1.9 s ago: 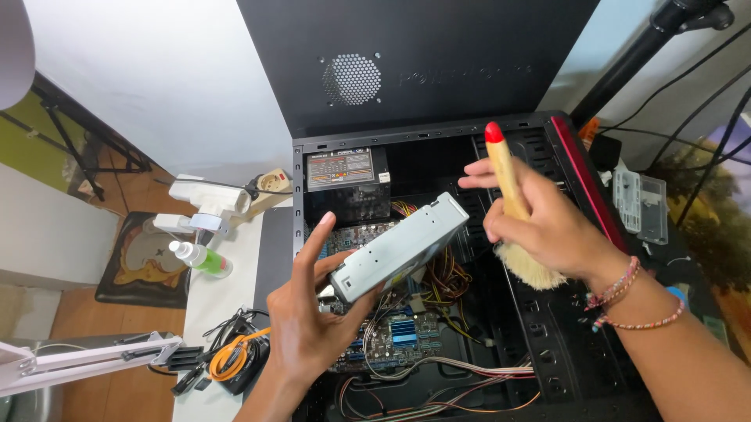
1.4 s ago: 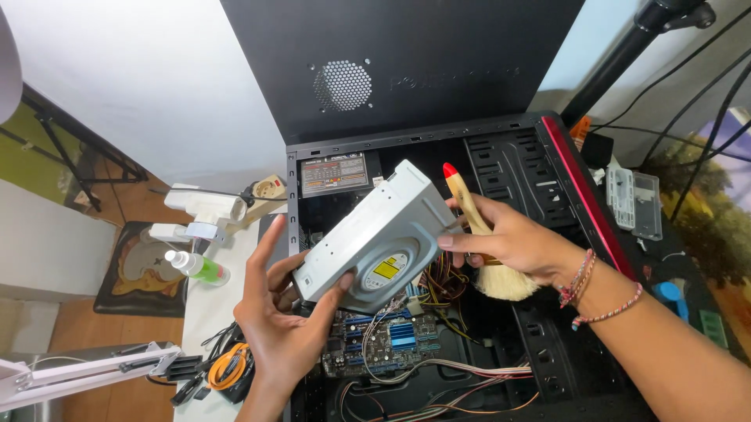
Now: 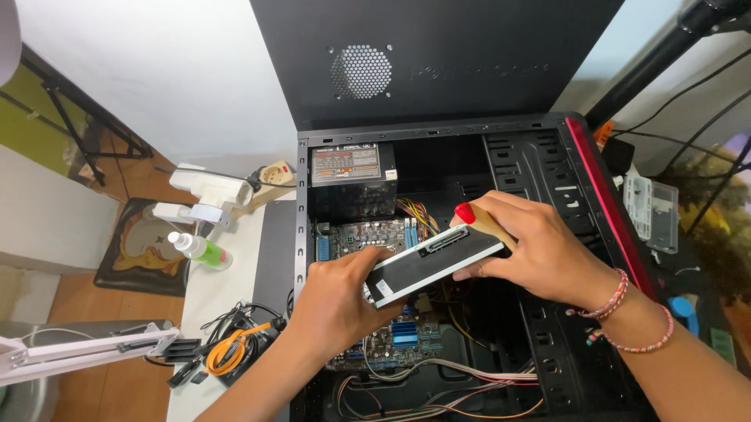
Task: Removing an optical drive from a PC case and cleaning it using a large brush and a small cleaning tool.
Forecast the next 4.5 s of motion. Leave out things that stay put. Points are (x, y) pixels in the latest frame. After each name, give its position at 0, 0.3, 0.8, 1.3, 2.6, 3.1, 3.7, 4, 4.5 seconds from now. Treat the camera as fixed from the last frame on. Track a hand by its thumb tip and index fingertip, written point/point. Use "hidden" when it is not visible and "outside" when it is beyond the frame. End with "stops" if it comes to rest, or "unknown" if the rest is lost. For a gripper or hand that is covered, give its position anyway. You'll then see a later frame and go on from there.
silver and black optical drive: (432, 260) (439, 258) (415, 274) hidden (434, 265) (430, 261) (432, 263) (436, 265) (428, 261)
large wooden brush with red tip: (493, 232) (556, 213) (481, 244) (474, 254) (552, 200) (531, 160) (500, 181) (514, 184) (523, 179)
left hand: (398, 307)/(388, 259) (397, 300)/(388, 259) (400, 305)/(387, 261) (393, 306)/(389, 255) (403, 299)/(393, 257) (405, 299)/(390, 256) (408, 301)/(388, 258) (411, 301)/(396, 256) (406, 295)/(398, 246)
right hand: (458, 276)/(462, 222) (515, 245)/(542, 238) (463, 242)/(434, 229) (440, 263)/(428, 241) (527, 194)/(514, 191) (528, 158)/(522, 159) (508, 190)/(502, 159) (539, 170)/(538, 168) (705, 270)/(700, 266)

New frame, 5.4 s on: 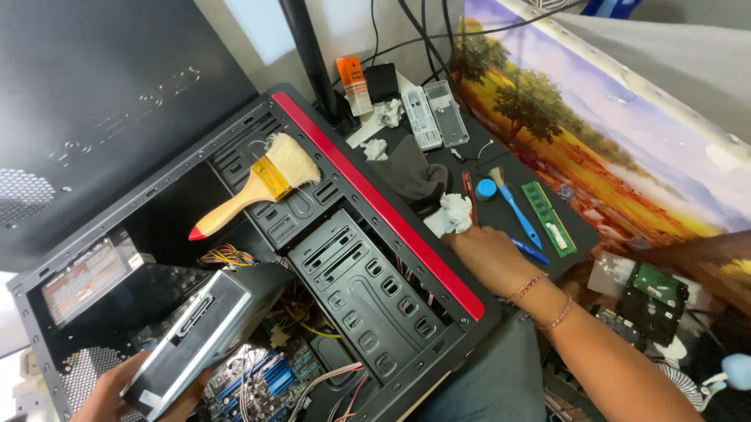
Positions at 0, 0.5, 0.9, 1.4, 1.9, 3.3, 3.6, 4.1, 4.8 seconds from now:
silver and black optical drive: (205, 335) (207, 343) (197, 366) (184, 380) (182, 377) (180, 383) (178, 385) (183, 378) (178, 384)
small yellow brush: hidden (450, 217) (161, 263) (114, 376) (189, 327) (157, 373) (149, 381) (155, 370) (148, 369)
left hand: (181, 375)/(162, 345) (202, 389)/(158, 354) (195, 409)/(155, 377) outside/(137, 397) outside/(137, 391) outside/(138, 392) outside/(138, 391) outside/(143, 393) outside/(139, 395)
right hand: (463, 251)/(448, 241) (448, 215)/(454, 205) (155, 263)/(162, 184) (115, 397)/(104, 371) (191, 355)/(168, 343) (149, 389)/(132, 378) (147, 393)/(124, 384) (151, 383)/(127, 377) (138, 384)/(129, 376)

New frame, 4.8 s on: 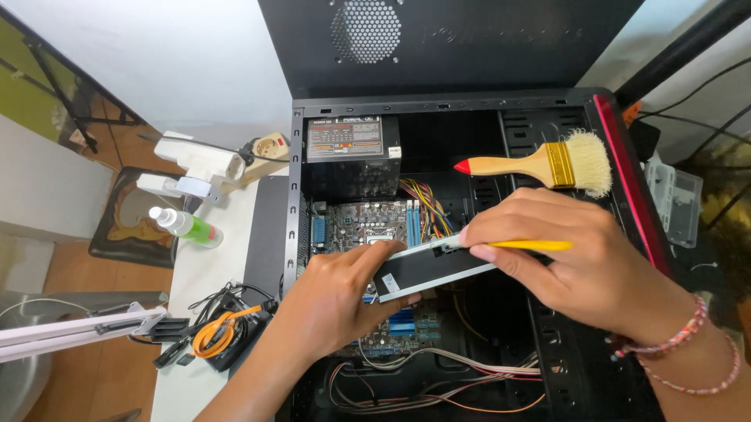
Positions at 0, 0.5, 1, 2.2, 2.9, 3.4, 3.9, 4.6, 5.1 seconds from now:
small yellow brush: (507, 244) (496, 234) (480, 251) (493, 238) (496, 249) (465, 301) (450, 303) (487, 294) (451, 267)
right hand: (483, 248)/(480, 236) (485, 248)/(483, 234) (458, 267)/(451, 254) (468, 249)/(463, 241) (462, 252)/(456, 241) (430, 316)/(418, 300) (428, 308)/(407, 293) (459, 307)/(445, 305) (430, 277)/(419, 260)

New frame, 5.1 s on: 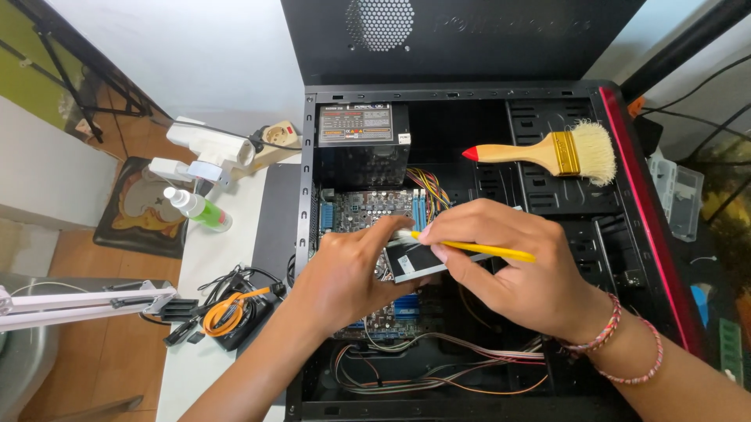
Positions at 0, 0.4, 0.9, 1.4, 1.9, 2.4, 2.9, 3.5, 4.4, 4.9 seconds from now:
silver and black optical drive: (437, 252) (447, 242) (447, 250) stops
small yellow brush: (464, 245) (457, 269) (480, 243) (509, 214) (518, 220) (508, 220) (513, 217) (541, 204) (526, 217) (512, 225)
left hand: (421, 285)/(406, 224) (412, 291)/(406, 204) (421, 289)/(409, 207) (421, 285)/(409, 232) (421, 284)/(410, 230) (421, 283)/(409, 231) (423, 283)/(410, 231) (421, 284)/(414, 229) (425, 283)/(418, 231) (424, 285)/(418, 233)
right hand: (443, 254)/(434, 237) (432, 273)/(418, 258) (454, 251)/(439, 236) (481, 219)/(475, 210) (487, 226)/(484, 218) (483, 233)/(480, 226) (495, 228)/(492, 219) (515, 212)/(512, 213) (509, 220)/(501, 221) (492, 234)/(487, 236)

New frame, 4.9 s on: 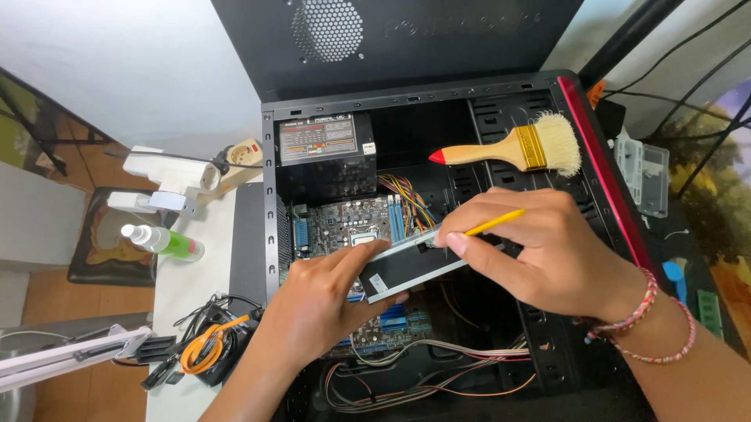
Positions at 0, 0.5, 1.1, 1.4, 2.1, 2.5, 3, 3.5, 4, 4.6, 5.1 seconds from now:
silver and black optical drive: (422, 261) (422, 262) (422, 264) (422, 265) (430, 260) (430, 259) (422, 256) (398, 230) (412, 255) (421, 252) (424, 251)
small yellow brush: (476, 230) (487, 224) (477, 228) (477, 225) (507, 205) (532, 198) (538, 153) (496, 195) (464, 241) (474, 230) (444, 249)
left hand: (399, 297)/(387, 245) (397, 298)/(386, 246) (395, 300)/(385, 248) (395, 301)/(385, 249) (395, 302)/(386, 244) (393, 299)/(383, 245) (390, 298)/(378, 239) (375, 272)/(344, 217) (379, 299)/(365, 243) (379, 302)/(368, 249) (382, 305)/(373, 248)
right hand: (457, 242)/(453, 243) (467, 233)/(455, 231) (457, 243)/(447, 237) (454, 234)/(449, 230) (485, 225)/(479, 216) (507, 197)/(495, 184) (515, 181)/(495, 175) (464, 251)/(446, 175) (447, 263)/(438, 219) (443, 276)/(435, 223) (419, 257)/(414, 253)

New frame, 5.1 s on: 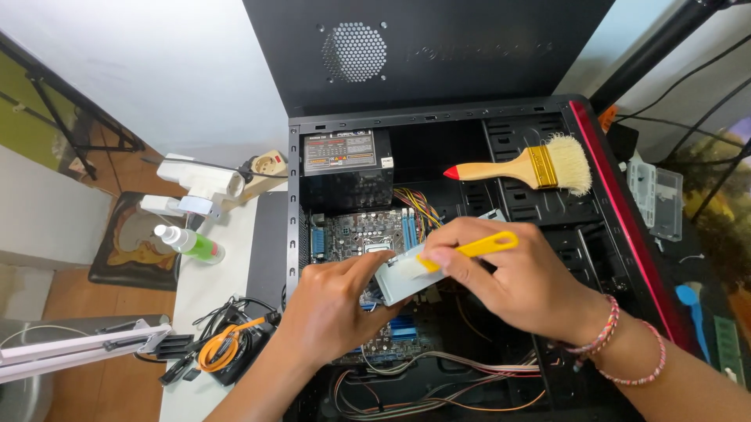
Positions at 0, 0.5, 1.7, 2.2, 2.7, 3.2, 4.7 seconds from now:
small yellow brush: (458, 254) (479, 235) (488, 234) (510, 220) (540, 216) (543, 205) (531, 205)
right hand: (434, 261)/(429, 258) (458, 232)/(454, 232) (469, 239)/(454, 238) (492, 226)/(482, 225) (519, 218)/(513, 216) (520, 207)/(529, 215) (501, 208)/(513, 213)

